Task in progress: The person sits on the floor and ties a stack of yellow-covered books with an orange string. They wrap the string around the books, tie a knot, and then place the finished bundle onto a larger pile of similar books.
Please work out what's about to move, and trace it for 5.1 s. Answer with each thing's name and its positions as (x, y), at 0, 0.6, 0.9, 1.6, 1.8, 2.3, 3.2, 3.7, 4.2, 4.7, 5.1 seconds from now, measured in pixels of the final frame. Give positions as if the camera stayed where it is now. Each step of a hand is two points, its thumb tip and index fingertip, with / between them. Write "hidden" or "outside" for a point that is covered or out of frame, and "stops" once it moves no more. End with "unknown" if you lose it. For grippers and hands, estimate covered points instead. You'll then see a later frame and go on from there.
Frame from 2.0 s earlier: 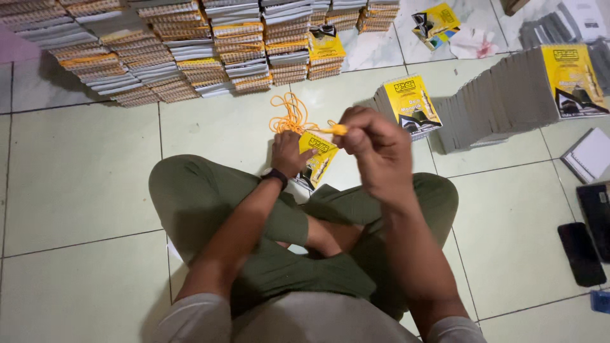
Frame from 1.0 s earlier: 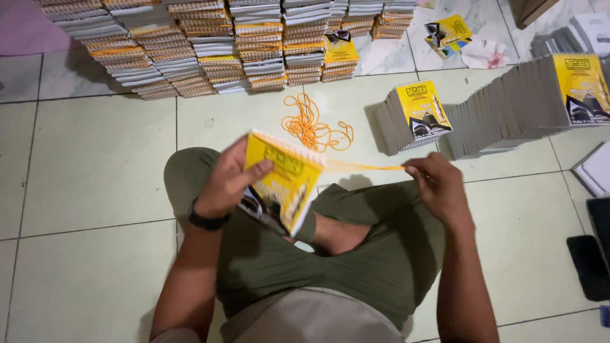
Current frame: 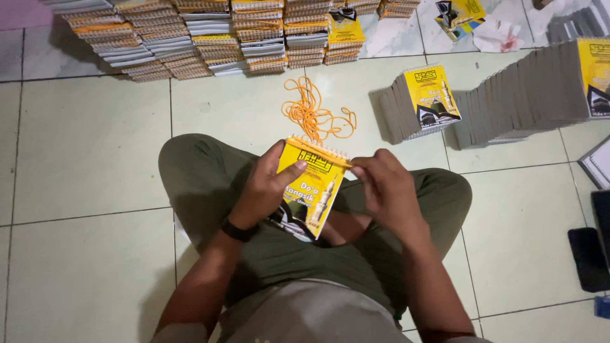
yellow spiral-bound booklet: (307, 191) (329, 225) (318, 200) (327, 208) (328, 206) (334, 207) (333, 212) stops
orange string: (326, 155) (357, 187) (321, 183) (335, 177) (333, 177) (338, 178) stops
left hand: (308, 168)/(310, 163) (336, 215)/(343, 205) (324, 205)/(317, 206) (333, 193)/(328, 168) (323, 179)/(325, 176) (332, 184)/(328, 181) (338, 184)/(337, 183) stops
right hand: (357, 173)/(351, 173) (348, 163)/(341, 148) (317, 209)/(323, 189) (342, 184)/(348, 187) (343, 182)/(350, 185) (346, 178)/(352, 180) (343, 179)/(344, 178) (339, 193)/(339, 183) (344, 194)/(341, 183) (351, 181)/(353, 177) (347, 187)/(342, 184)

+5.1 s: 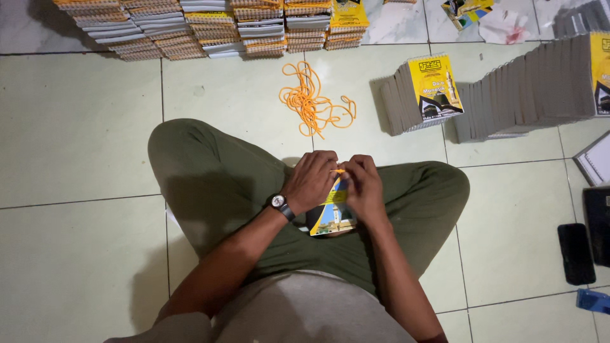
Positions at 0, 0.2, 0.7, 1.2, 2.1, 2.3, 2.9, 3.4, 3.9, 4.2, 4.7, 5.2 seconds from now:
yellow spiral-bound booklet: (332, 204) (331, 205) (329, 205) (331, 205) (330, 203) (331, 203) (341, 173) (378, 65) outside stops
orange string: (339, 172) (339, 173) (338, 172) (339, 172) (339, 172) (341, 171) (349, 150) (372, 67) hidden hidden hidden hidden
left hand: (336, 176)/(335, 176) (335, 177)/(336, 177) (336, 177)/(335, 178) (336, 177)/(336, 178) (333, 177)/(330, 180) (334, 178)/(332, 181) (337, 155)/(341, 143) (327, 122)/(312, 90) (328, 155)/(324, 101) stops
right hand: (347, 178)/(342, 174) (338, 181)/(341, 175) (341, 180)/(341, 173) (345, 183)/(343, 176) (348, 198)/(354, 169) (352, 194)/(357, 168) (363, 168)/(382, 138) (399, 76)/(390, 62) (364, 14)/(358, 2) (360, 20)/(359, 6) (355, 28)/(351, 11) (347, 37)/(350, 13)

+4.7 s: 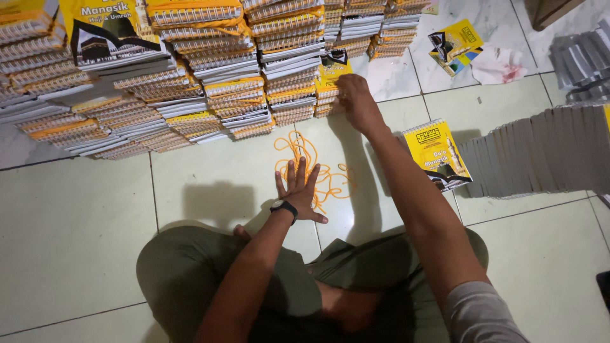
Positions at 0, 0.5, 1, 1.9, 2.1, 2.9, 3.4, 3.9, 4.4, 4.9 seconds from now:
right hand: (339, 100)/(333, 85) (332, 107)/(332, 85) (325, 110)/(329, 82) (327, 115)/(332, 88) (328, 115)/(331, 89) (325, 109)/(325, 84) (312, 112)/(315, 82) (298, 124)/(313, 84) (295, 117)/(314, 87) (301, 111)/(315, 93)

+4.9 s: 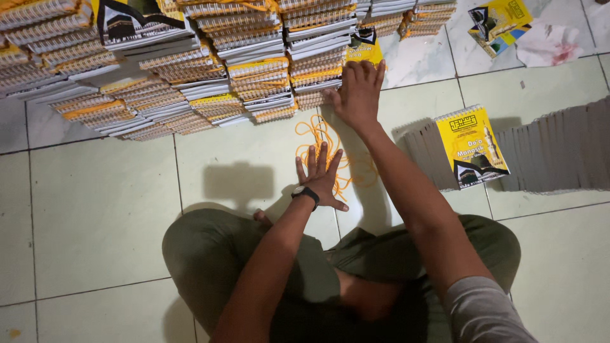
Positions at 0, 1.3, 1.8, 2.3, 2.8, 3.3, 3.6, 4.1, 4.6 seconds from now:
yellow spiral-bound booklet: (472, 147) (359, 179) (276, 172) (325, 226) (289, 184) (305, 199) (335, 244) (328, 237) (328, 232)
orange string: hidden hidden (350, 168) (348, 174) (360, 167) (370, 167) (358, 185) (356, 187) (373, 189)
left hand: (346, 219)/(341, 156) (349, 179)/(347, 174) (260, 156)/(261, 153) (331, 204)/(338, 196) (271, 162)/(279, 155) (297, 173)/(294, 161) (336, 204)/(342, 188) (327, 199)/(335, 191) (321, 188)/(332, 184)
right hand: (328, 93)/(344, 74) (364, 207)/(358, 198) (350, 191)/(350, 183) (344, 195)/(345, 189) (408, 174)/(405, 167) (406, 182)/(405, 172) (367, 196)/(369, 192) (365, 199)/(367, 196) (393, 197)/(395, 192)

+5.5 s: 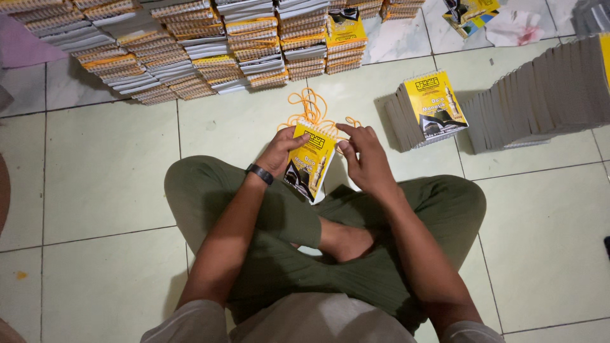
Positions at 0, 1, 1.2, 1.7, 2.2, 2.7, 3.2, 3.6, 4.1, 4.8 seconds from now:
orange string: (334, 134) (322, 134) (311, 134) (340, 125) (325, 140) (326, 147) (333, 150) (320, 149) stops
left hand: (313, 140)/(319, 138) (301, 123)/(317, 119) (274, 115)/(288, 122) (287, 121)/(300, 123) (329, 137)/(338, 133) (312, 127)/(322, 127) (289, 119)/(299, 118) (319, 134)/(325, 138) (323, 134)/(332, 137) (320, 132)/(331, 132)
right hand: (343, 147)/(338, 132) (331, 152)/(334, 131) (334, 153)/(333, 135) (384, 121)/(382, 114) (330, 150)/(331, 132) (349, 164)/(347, 166) (372, 184)/(381, 181) (323, 149)/(324, 144) (328, 160)/(329, 161) (333, 164)/(340, 169)

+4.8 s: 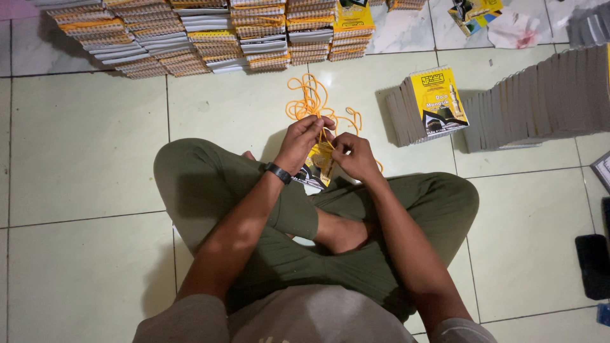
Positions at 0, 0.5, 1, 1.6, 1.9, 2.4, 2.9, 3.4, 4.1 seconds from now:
orange string: (326, 139) (336, 137) (334, 148) (338, 139) (328, 140) (328, 145) (332, 141) stops
left hand: (324, 121)/(335, 122) (339, 135)/(342, 144) (341, 153)/(341, 165) (340, 140)/(343, 144) (331, 134)/(334, 137) (335, 155)/(334, 155) (330, 147)/(334, 140) (331, 139)/(337, 135) (334, 139)/(337, 139)
right hand: (332, 155)/(339, 160) (348, 138)/(344, 119) (337, 157)/(335, 149) (345, 136)/(347, 135) (330, 145)/(333, 144) (332, 142)/(332, 145) (335, 134)/(334, 137) (334, 138)/(334, 135) (338, 140)/(334, 138)

